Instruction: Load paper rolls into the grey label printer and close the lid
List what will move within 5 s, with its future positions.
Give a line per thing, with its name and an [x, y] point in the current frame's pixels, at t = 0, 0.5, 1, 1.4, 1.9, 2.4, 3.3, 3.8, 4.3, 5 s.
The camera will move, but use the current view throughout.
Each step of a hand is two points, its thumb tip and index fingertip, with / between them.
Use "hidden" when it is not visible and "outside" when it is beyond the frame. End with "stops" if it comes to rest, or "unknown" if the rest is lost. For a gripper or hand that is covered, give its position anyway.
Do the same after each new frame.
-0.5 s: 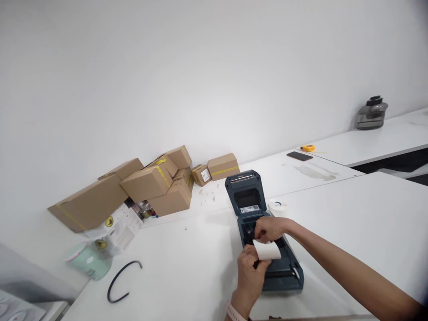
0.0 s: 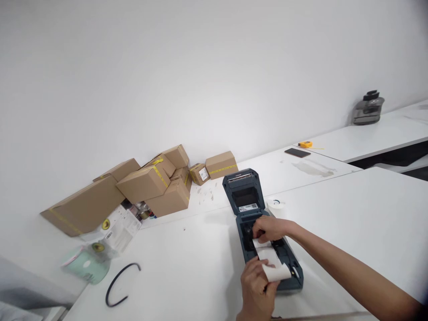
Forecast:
left hand: [275, 277]/[279, 270] [277, 289]/[284, 282] [277, 301]/[286, 303] [280, 309]/[286, 307] [273, 296]/[260, 271] [270, 285]/[263, 271] [274, 296]/[285, 301] [250, 284]/[239, 259] [244, 267]/[235, 246] [249, 225]/[238, 214]
right hand: [262, 242]/[256, 242] [259, 246]/[255, 243] [248, 166]/[243, 164] [274, 225]/[262, 221] [297, 282]/[277, 260] [298, 287]/[279, 264] [291, 275]/[275, 256] [279, 258]/[266, 252] [296, 256]/[287, 229] [248, 181]/[251, 164]

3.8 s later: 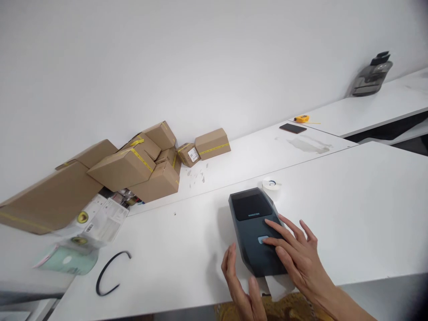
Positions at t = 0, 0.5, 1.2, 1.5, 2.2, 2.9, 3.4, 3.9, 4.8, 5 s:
grey label printer: [259, 232] [263, 231] [261, 225] [263, 224] [262, 223] [262, 222] [261, 226] [262, 224] [263, 224] [263, 229]
small white paper roll: [263, 240] [263, 240] [263, 240] [263, 240] [263, 240] [257, 228] [268, 230] [281, 221] [297, 211] [297, 211]
large white paper roll: [272, 188] [272, 188] [272, 188] [272, 188] [272, 188] [272, 188] [272, 188] [272, 188] [278, 181] [254, 209]
left hand: [246, 276]/[233, 251] [239, 260]/[229, 238] [243, 211]/[231, 199] [242, 211]/[232, 201] [243, 213]/[227, 199] [241, 213]/[229, 201] [236, 213]/[226, 199] [236, 212]/[229, 200] [237, 213]/[230, 202] [237, 213]/[231, 205]
right hand: [278, 248]/[263, 241] [297, 247]/[289, 218] [244, 164]/[248, 143] [249, 173]/[245, 160] [244, 183]/[238, 172] [255, 223]/[254, 226] [273, 232]/[263, 225] unknown

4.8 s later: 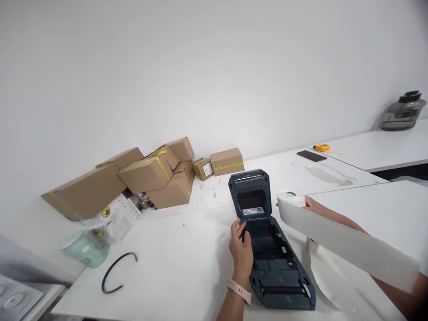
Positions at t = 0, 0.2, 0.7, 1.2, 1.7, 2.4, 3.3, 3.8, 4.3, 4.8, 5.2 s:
large white paper roll: [292, 207] [265, 230] [262, 239] stops
left hand: [246, 232]/[240, 221] [247, 232]/[241, 224] [245, 233]/[243, 228] [242, 232]/[242, 227] [242, 231]/[244, 228] [240, 246]/[239, 237] [262, 277]/[245, 259] [260, 295]/[246, 276] [287, 304]/outside [242, 301]/[256, 316] [252, 282]/[244, 260]
right hand: [292, 212]/[283, 204] [277, 246]/[257, 220] [275, 259]/[252, 234] [264, 260]/[249, 233] [259, 255]/[247, 231] [275, 207]/[259, 199] [305, 312]/[286, 278] [312, 317]/[289, 277] [309, 312]/[289, 277] [282, 280]/[273, 264] [296, 291]/[288, 260]

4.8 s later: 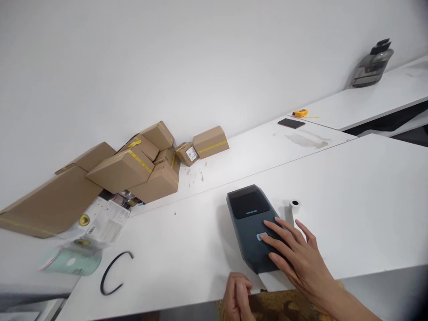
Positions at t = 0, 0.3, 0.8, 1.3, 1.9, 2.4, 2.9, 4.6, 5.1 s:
grey label printer: [257, 228] [260, 230] [260, 230] [260, 226] [257, 221] [258, 220] [258, 220] hidden [258, 222]
large white paper roll: [251, 214] [251, 214] [251, 214] [251, 214] [251, 214] [251, 214] hidden [268, 186] [268, 188]
left hand: [234, 278]/[249, 286] [243, 258]/[234, 239] [245, 263]/[234, 244] [222, 212]/[219, 205] [240, 225]/[230, 211] [239, 228]/[236, 211] [240, 229]/[239, 216] unknown
right hand: [270, 250]/[261, 237] [282, 257]/[274, 232] [297, 260]/[288, 232] [257, 182]/[251, 162] [237, 154]/[240, 138] [249, 202]/[240, 197] unknown

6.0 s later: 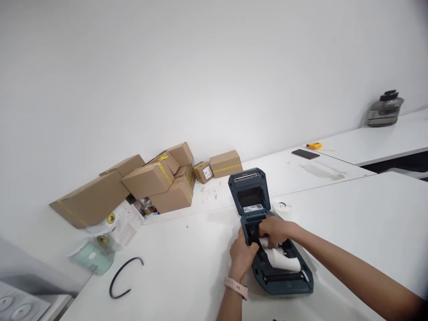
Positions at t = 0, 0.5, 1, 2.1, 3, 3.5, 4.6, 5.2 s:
left hand: [253, 246]/[250, 230] [256, 245]/[250, 228] [256, 243]/[249, 227] [295, 291]/[300, 291] [287, 305]/[286, 295] [272, 288]/[272, 275] [275, 309]/[273, 291] [251, 263]/[240, 240]
right hand: [273, 247]/[269, 244] [271, 245]/[266, 244] [269, 244]/[270, 246] [252, 198]/[248, 202] [305, 284]/[284, 257] [305, 283]/[285, 260] [284, 269]/[272, 254] [302, 252]/[294, 223]

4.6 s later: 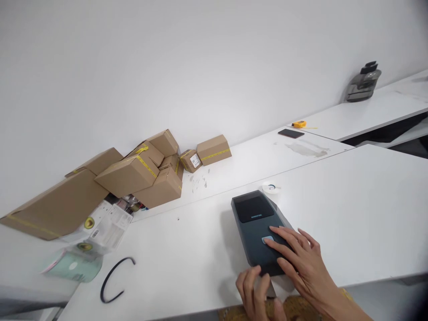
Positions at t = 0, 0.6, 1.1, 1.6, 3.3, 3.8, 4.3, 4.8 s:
small white paper roll: [258, 227] [258, 227] [258, 227] [258, 227] hidden [308, 217] [308, 217] hidden
large white paper roll: [271, 192] [271, 192] [271, 192] [271, 192] [271, 192] [273, 192] [280, 189] [252, 220]
left hand: [269, 297]/[267, 278] [244, 255]/[232, 232] [243, 216]/[231, 206] [248, 229]/[234, 212] [245, 232]/[236, 213] stops
right hand: [276, 255]/[264, 241] [295, 237]/[286, 209] [246, 163]/[244, 150] [260, 197]/[252, 194] unknown

